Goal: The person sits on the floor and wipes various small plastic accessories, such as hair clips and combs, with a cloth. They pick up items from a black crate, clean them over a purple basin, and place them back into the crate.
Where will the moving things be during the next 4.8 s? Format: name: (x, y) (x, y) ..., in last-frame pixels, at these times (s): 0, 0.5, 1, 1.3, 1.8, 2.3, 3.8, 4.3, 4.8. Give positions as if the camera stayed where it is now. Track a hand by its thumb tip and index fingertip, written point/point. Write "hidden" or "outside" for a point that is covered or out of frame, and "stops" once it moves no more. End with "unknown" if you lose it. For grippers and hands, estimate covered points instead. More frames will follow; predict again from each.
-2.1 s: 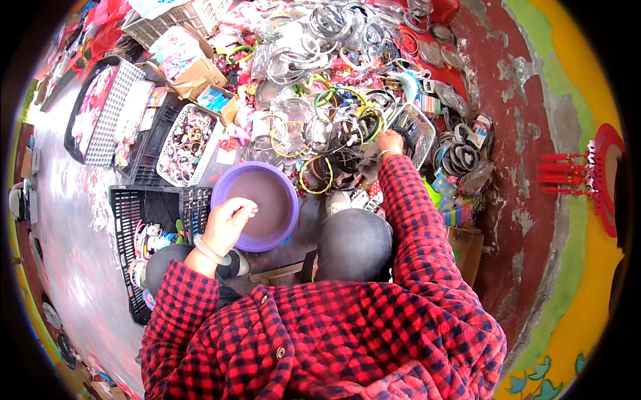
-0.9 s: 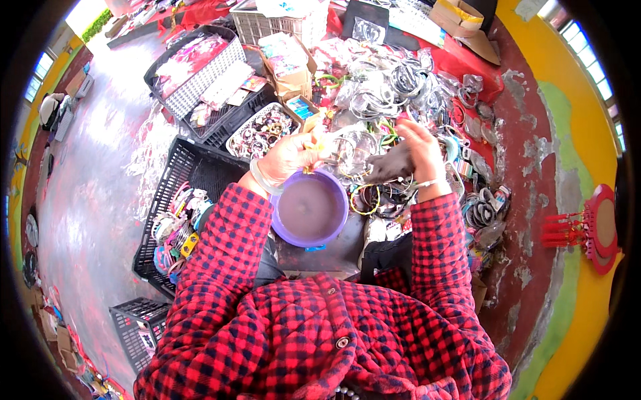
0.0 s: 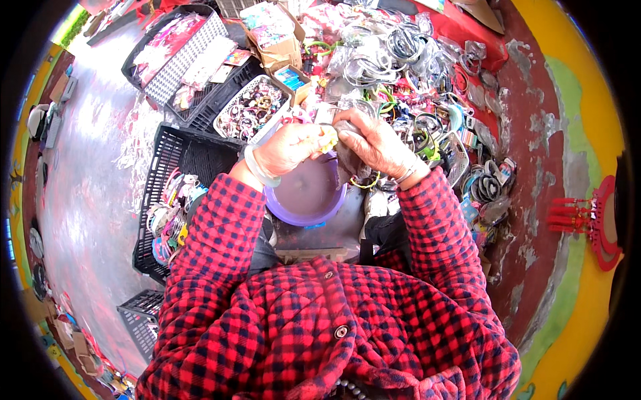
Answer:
gray-brown cleaning cloth: (349, 155) (362, 154) (363, 153) (365, 157) (354, 165) (367, 156) (365, 115) (357, 116) (344, 124)
thin headband with yellow flowers: (329, 140) (326, 140) (337, 138) (338, 146) (337, 148) (333, 152) (343, 120) (338, 124) (330, 130)
left hand: (326, 140)/(335, 144) (322, 139)/(332, 148) (334, 154)/(336, 145) (328, 154)/(332, 161) (339, 157)/(339, 161) (323, 138)/(311, 166) (326, 143)/(343, 134) (323, 139)/(336, 133) (323, 139)/(335, 136)
right hand: (343, 133)/(339, 124) (355, 120)/(353, 125) (351, 130)/(356, 130) (356, 128)/(355, 134) (341, 136)/(346, 135) (354, 130)/(354, 132) (364, 101)/(368, 83) (356, 113)/(359, 95) (352, 116)/(353, 98)

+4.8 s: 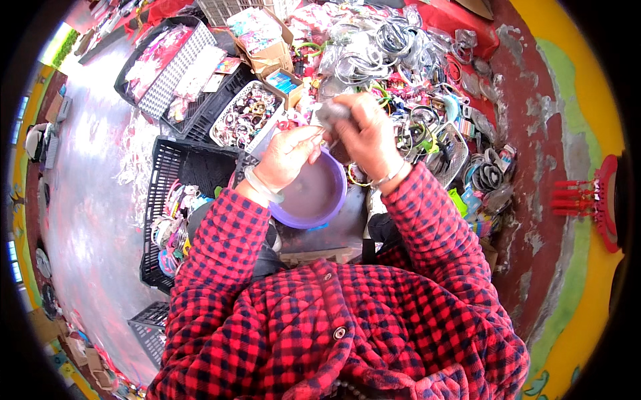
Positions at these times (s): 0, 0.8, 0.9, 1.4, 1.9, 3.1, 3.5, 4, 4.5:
gray-brown cleaning cloth: (337, 125) (332, 125) (331, 121) (324, 131) (343, 125) (385, 139) (387, 137) (347, 141) (327, 162)
thin headband with yellow flowers: (324, 132) hidden hidden hidden (328, 128) (308, 135) (307, 136) (304, 140) (297, 145)
left hand: (317, 141)/(329, 137) (320, 137)/(330, 139) (320, 138)/(330, 138) (318, 139)/(330, 138) (319, 141)/(329, 142) (251, 99)/(263, 102) stops
right hand: (344, 116)/(344, 98) (334, 128)/(335, 112) (340, 120)/(340, 106) (332, 126)/(334, 114) (340, 119)/(343, 107) (381, 105)/(382, 94) (394, 101)/(392, 102) (368, 109)/(361, 103) (326, 147)/(322, 148)

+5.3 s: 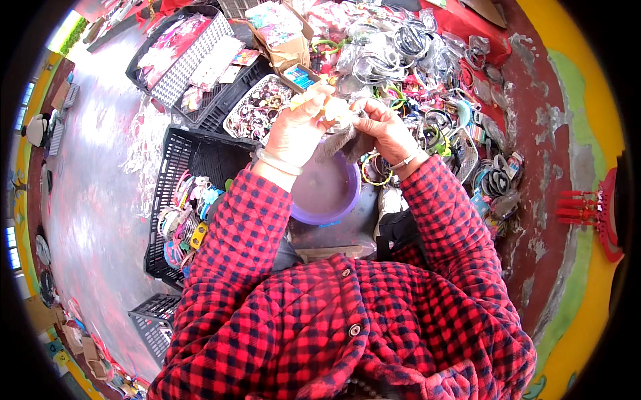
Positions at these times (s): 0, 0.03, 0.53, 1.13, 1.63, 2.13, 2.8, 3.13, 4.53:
gray-brown cleaning cloth: (343, 141) (342, 141) (347, 141) (348, 151) (355, 141) (356, 147) (385, 107) (363, 145) (383, 165)
thin headband with yellow flowers: (319, 101) (321, 102) (316, 100) (328, 101) (328, 99) (319, 97) (329, 97) (350, 118) (350, 139)
left hand: (314, 100)/(329, 91) (314, 100)/(328, 91) (313, 103)/(320, 93) (318, 102)/(328, 97) (314, 98)/(326, 93) (305, 95)/(317, 87) (333, 113)/(337, 115) (350, 140)/(359, 140) (344, 137)/(350, 147)
right hand: (357, 120)/(355, 111) (358, 118)/(356, 109) (356, 121)/(354, 117) (351, 118)/(346, 106) (359, 118)/(358, 113) (356, 120)/(353, 114) (407, 87)/(402, 77) (370, 115)/(363, 107) (362, 130)/(364, 128)

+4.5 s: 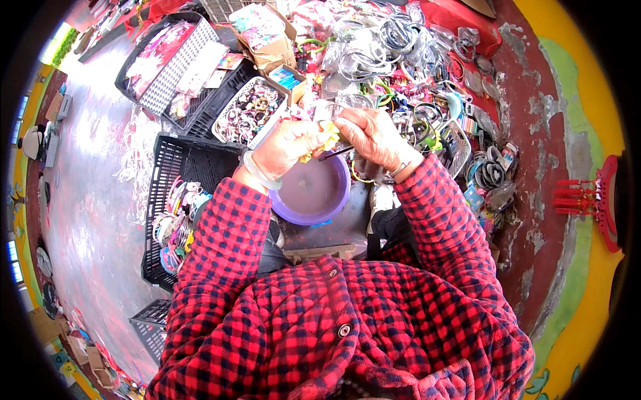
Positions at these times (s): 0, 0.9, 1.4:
gray-brown cleaning cloth: (363, 163) (360, 159) (377, 151)
thin headband with yellow flowers: (327, 138) (322, 154) (328, 157)
right hand: (339, 128)/(342, 126) (337, 124)/(350, 131) (365, 102)/(376, 120)

